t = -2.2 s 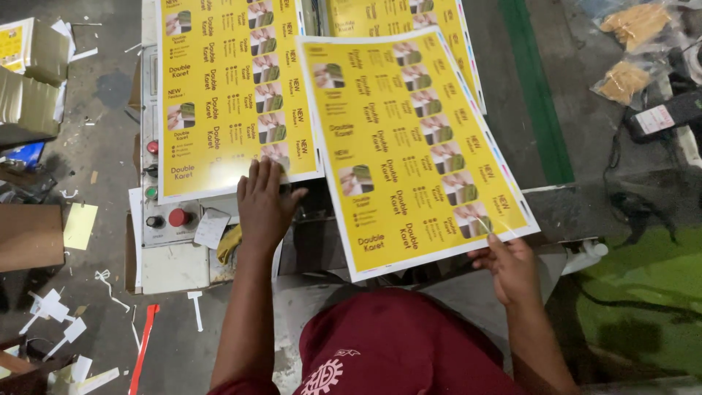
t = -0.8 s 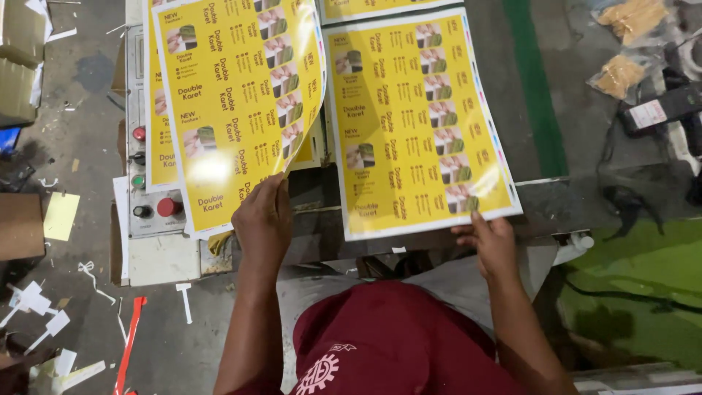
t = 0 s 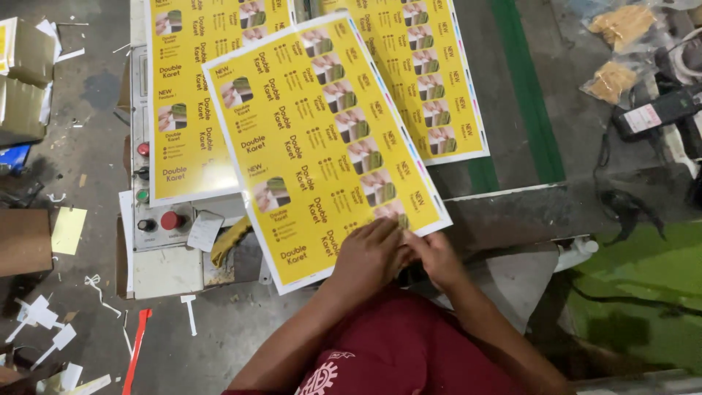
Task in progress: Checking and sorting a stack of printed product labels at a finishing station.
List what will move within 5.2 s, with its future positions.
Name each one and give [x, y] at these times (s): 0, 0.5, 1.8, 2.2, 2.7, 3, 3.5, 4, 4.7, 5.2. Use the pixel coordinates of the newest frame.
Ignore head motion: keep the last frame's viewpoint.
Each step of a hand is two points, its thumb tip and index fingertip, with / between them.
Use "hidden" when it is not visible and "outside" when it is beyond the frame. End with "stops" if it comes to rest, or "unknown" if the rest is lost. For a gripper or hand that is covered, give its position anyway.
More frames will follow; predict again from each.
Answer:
yellow printed label sheet: [320, 148] [390, 155] [416, 138] [389, 26] [389, 26] [389, 26] [389, 26] [389, 26] [389, 26] hidden
yellow printed label sheet: [203, 82] [203, 82] [247, 109] [244, 111] [320, 149] [357, 147] [435, 150] [424, 155] [413, 124] [414, 67]
yellow printed label sheet: hidden hidden [167, 132] [167, 132] [167, 132] [167, 132] [239, 92] [246, 107] [243, 109] [271, 120]
left hand: [411, 246]/[403, 231] [303, 189]/[280, 167] [291, 194]/[289, 189] [291, 198]/[289, 192] [405, 237]/[404, 227] [349, 204]/[348, 189] [298, 193]/[284, 174] [295, 185]/[292, 182] [293, 188]/[292, 184] [339, 216]/[340, 207]
right hand: [408, 236]/[403, 228] [489, 234]/[487, 230] [481, 238]/[480, 236] [476, 213]/[482, 201] [405, 236]/[398, 234] [451, 227]/[445, 225] [504, 244]/[499, 245] [496, 254]/[491, 256] [471, 215]/[467, 213] [436, 232]/[433, 218]

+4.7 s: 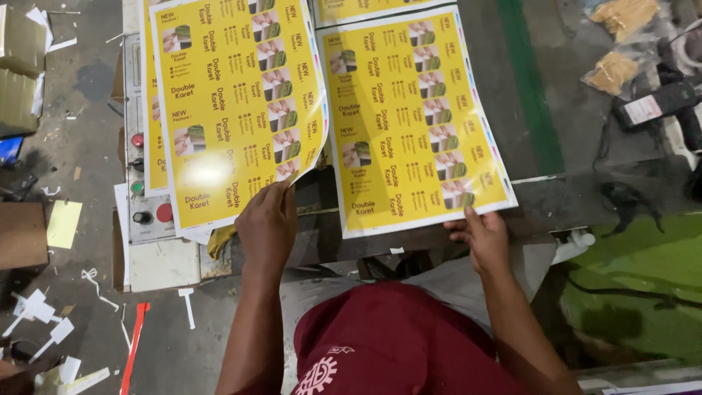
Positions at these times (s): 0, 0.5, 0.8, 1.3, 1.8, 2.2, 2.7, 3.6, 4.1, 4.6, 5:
yellow printed label sheet: [411, 121] [412, 63] [412, 63] [412, 63] [412, 63] [412, 63] [412, 63] hidden hidden hidden hidden
yellow printed label sheet: [236, 108] [265, 119] [313, 144] [381, 145] [430, 150] [420, 152] [412, 128] [395, 34] stops
yellow printed label sheet: [155, 126] [155, 126] [155, 126] [155, 126] [232, 96] [238, 111] [236, 121] [314, 143] [396, 151] [432, 149] [424, 150]
yellow printed label sheet: hidden hidden hidden hidden hidden [158, 144] [158, 144] [158, 144] [158, 144] [231, 85] [238, 102]
left hand: [290, 186]/[289, 181] [336, 213]/[338, 204] [399, 238]/[394, 222] [294, 182]/[277, 161] [279, 179]/[274, 179] [287, 189]/[286, 185] [293, 194]/[291, 189] [405, 244]/[396, 220] [304, 190]/[274, 163] [278, 172]/[275, 170] [284, 181]/[281, 179]
right hand: [469, 209]/[465, 207] [434, 227]/[431, 213] [399, 232]/[393, 228] [486, 231]/[482, 224] [512, 248]/[509, 243] [502, 252]/[499, 246] [484, 222]/[482, 213] [414, 225]/[405, 224] [490, 234]/[483, 232] [506, 245]/[501, 245] [499, 246]/[494, 247]

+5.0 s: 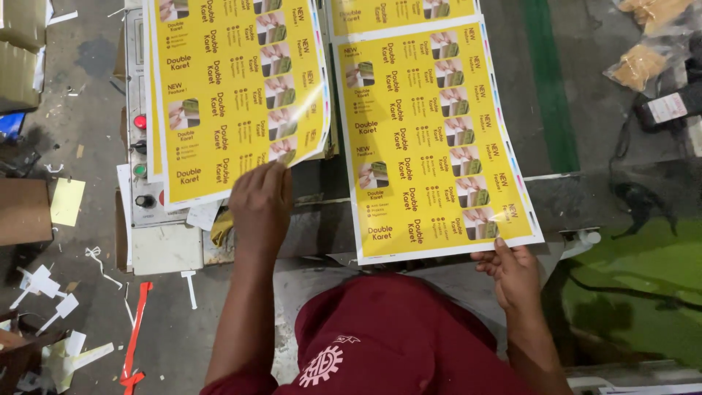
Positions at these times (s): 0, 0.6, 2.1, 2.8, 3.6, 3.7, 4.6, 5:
yellow printed label sheet: [430, 140] [417, 93] [398, 11] [398, 11] hidden hidden hidden hidden
yellow printed label sheet: [239, 82] [234, 89] [441, 131] [430, 135] [405, 8] stops
yellow printed label sheet: hidden [149, 116] [228, 69] [245, 93] [267, 112] [284, 120] [437, 136] [438, 141]
yellow printed label sheet: hidden hidden hidden [161, 77] [161, 77] [161, 77] [229, 69] [241, 81]
left hand: [285, 168]/[282, 166] [287, 178]/[283, 173] [292, 172]/[283, 156] [301, 175]/[299, 168] [342, 200]/[342, 190] [371, 211]/[372, 201] [304, 177]/[289, 154] [283, 170]/[286, 156]
right hand: [501, 241]/[496, 241] [480, 202]/[482, 189] [520, 235]/[517, 227] [505, 241]/[502, 234] [448, 218]/[446, 201] [420, 220]/[416, 204] [513, 231]/[514, 227] [510, 240]/[507, 238]

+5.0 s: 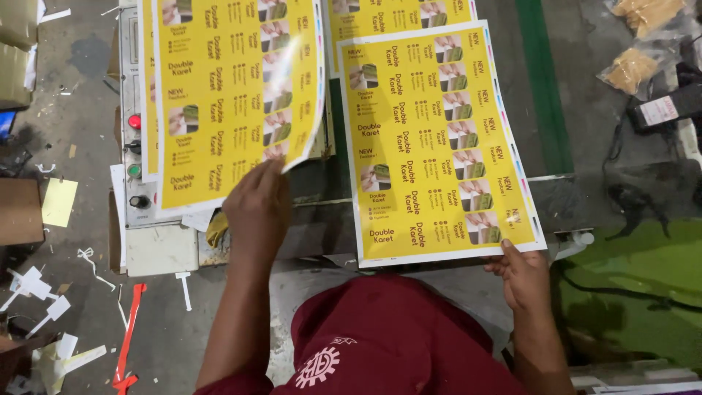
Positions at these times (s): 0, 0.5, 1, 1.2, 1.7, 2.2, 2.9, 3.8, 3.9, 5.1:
yellow printed label sheet: [434, 145] [437, 143] [427, 104] [434, 61] [434, 61] [434, 61] [434, 61] hidden hidden hidden
yellow printed label sheet: [239, 86] [246, 91] [238, 94] [247, 102] [331, 130] [419, 148] [432, 147] [397, 14] stops
yellow printed label sheet: hidden [153, 110] [153, 110] [153, 110] [153, 110] [153, 110] [238, 86] [239, 96] [245, 98] [422, 146]
left hand: [281, 174]/[284, 159] [294, 181]/[294, 172] [291, 181]/[290, 173] [303, 197]/[307, 188] [393, 226]/[390, 199] [313, 182]/[279, 149] [290, 173]/[286, 172] [294, 188]/[293, 182] [304, 194]/[303, 189] [289, 175]/[275, 155]
right hand: [507, 241]/[504, 239] [496, 243]/[493, 244] [484, 198]/[484, 188] [474, 218]/[476, 203] [419, 216]/[412, 209] [508, 231]/[503, 230] [507, 243]/[501, 244] [480, 214]/[483, 200] [472, 220]/[474, 205] [516, 239]/[513, 232]

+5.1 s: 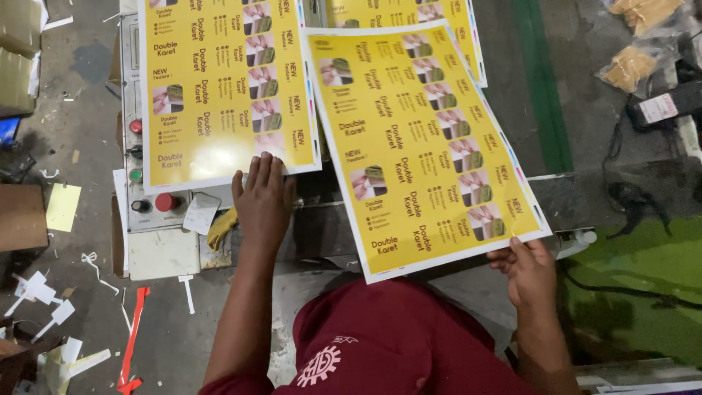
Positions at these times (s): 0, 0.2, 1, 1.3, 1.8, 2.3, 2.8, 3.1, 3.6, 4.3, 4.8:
yellow printed label sheet: [422, 148] [437, 145] [421, 133] [416, 116] [397, 22] [397, 22] [397, 22] [397, 22] [397, 22] hidden hidden
yellow printed label sheet: [226, 71] [230, 74] [245, 98] [239, 99] [296, 118] [362, 132] [444, 141] [440, 139] [424, 141] [401, 24] [401, 24]
yellow printed label sheet: hidden hidden [160, 125] [160, 125] [160, 125] [160, 125] [235, 75] [245, 87] [249, 98] [267, 117] [320, 127]
left hand: [291, 177]/[277, 158] [280, 168]/[275, 162] [297, 180]/[296, 176] [293, 180]/[290, 178] [380, 211]/[381, 208] [314, 178]/[310, 163] [290, 180]/[284, 158] [275, 162]/[276, 155] [292, 182]/[291, 174] [333, 207]/[337, 193] [330, 203]/[321, 187]
right hand: [518, 241]/[514, 234] [519, 245]/[516, 239] [491, 241]/[488, 234] [483, 209]/[480, 200] [406, 226]/[402, 210] [467, 219]/[461, 213] [521, 242]/[517, 238] [516, 243]/[512, 239] [498, 245]/[493, 242] [461, 225]/[457, 211] [446, 214]/[443, 206]

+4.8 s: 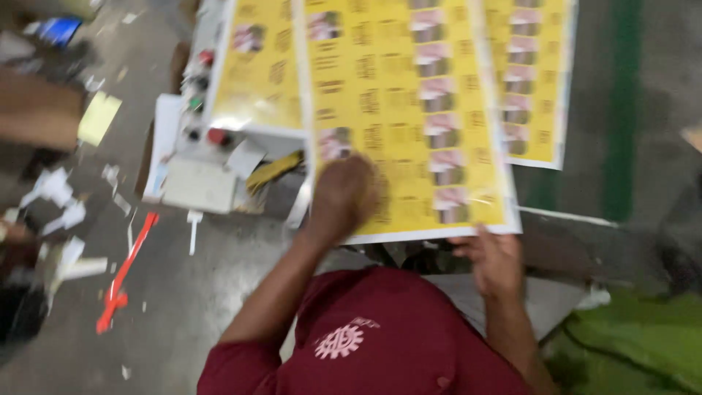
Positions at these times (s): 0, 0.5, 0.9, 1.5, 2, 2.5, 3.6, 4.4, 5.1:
yellow printed label sheet: [404, 104] [475, 153] [495, 146] [492, 141] [505, 97] [593, 23] stops
yellow printed label sheet: [263, 49] [263, 49] [263, 49] [263, 49] [263, 49] [376, 44] [496, 149] [492, 118] [501, 52]
yellow printed label sheet: hidden hidden hidden hidden hidden [253, 29] [253, 29] [326, 29] [371, 68]
left hand: [375, 185]/[372, 167] [202, 131]/[186, 130] [196, 128]/[190, 128] [190, 128]/[164, 121] [338, 141]/[333, 118] [357, 151]/[358, 145] [350, 127]/[331, 95] [339, 144]/[339, 140] [408, 182]/[411, 174]
right hand: [481, 228]/[479, 219] [552, 276]/[550, 264] [547, 281]/[546, 271] [536, 274]/[534, 266] [530, 218]/[532, 211] [458, 223]/[457, 207] [502, 261]/[499, 253] [508, 229]/[505, 223] [449, 206]/[448, 191]

